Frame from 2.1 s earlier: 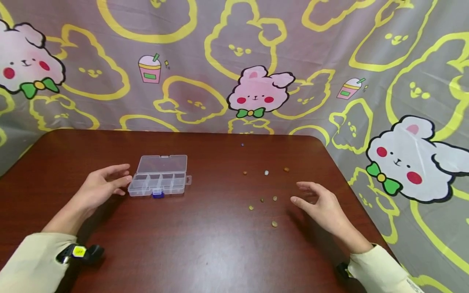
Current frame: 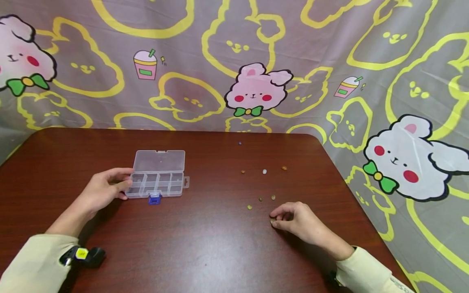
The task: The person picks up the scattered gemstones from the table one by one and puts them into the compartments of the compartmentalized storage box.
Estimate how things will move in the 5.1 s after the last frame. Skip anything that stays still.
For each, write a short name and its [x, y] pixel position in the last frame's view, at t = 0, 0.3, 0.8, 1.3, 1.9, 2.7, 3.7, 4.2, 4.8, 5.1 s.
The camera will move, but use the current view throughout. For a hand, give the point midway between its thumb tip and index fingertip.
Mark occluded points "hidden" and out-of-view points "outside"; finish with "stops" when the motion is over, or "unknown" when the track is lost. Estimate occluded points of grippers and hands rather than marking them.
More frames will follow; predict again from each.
right hand: [272, 222] [272, 223] [273, 224] [270, 222] [256, 213] [231, 200] [195, 188] [182, 184] stops

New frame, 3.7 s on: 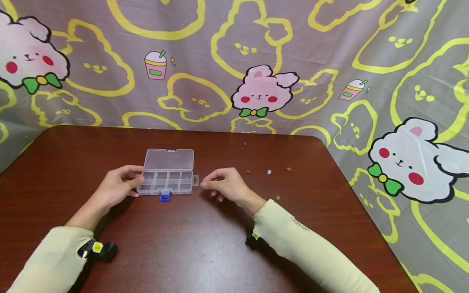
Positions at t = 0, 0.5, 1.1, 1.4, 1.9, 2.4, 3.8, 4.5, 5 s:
right hand: [201, 187] [189, 182] [187, 181] [187, 182] [192, 182] [196, 181] [182, 188] [187, 184] [188, 183]

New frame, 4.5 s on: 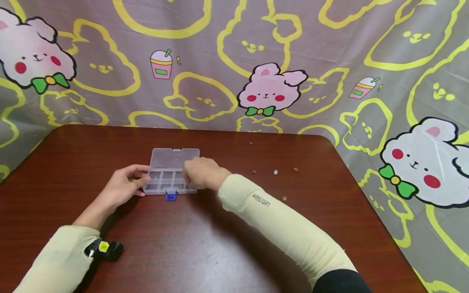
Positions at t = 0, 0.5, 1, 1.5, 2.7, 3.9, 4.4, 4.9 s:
right hand: [193, 184] [194, 184] [189, 186] [189, 177] [174, 173] [155, 173] stops

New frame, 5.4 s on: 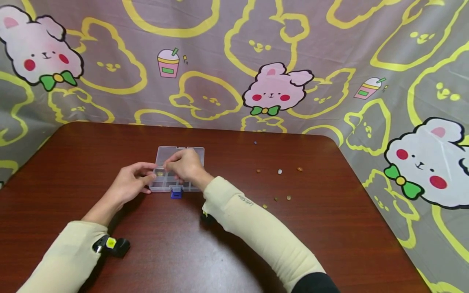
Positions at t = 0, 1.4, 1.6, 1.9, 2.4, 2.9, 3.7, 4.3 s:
right hand: [164, 168] [219, 182] [233, 188] [247, 194] [262, 204] [265, 208] stops

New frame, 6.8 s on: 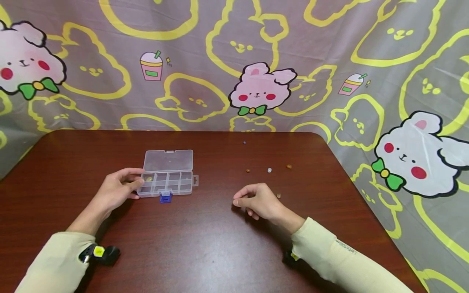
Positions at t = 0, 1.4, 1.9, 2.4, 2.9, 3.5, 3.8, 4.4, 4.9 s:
right hand: [234, 203] [202, 185] [194, 176] [181, 171] [170, 170] [161, 171] stops

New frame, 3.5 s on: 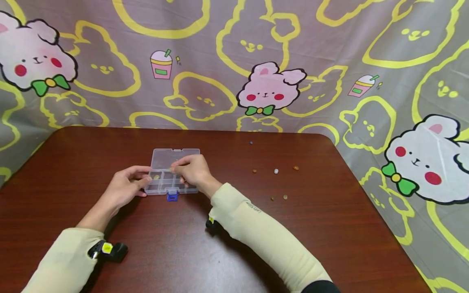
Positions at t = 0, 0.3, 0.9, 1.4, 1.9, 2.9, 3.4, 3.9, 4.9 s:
right hand: [169, 170] [167, 171] [167, 172] [169, 172] [180, 174] [229, 192] [259, 204] [282, 201] [286, 199]

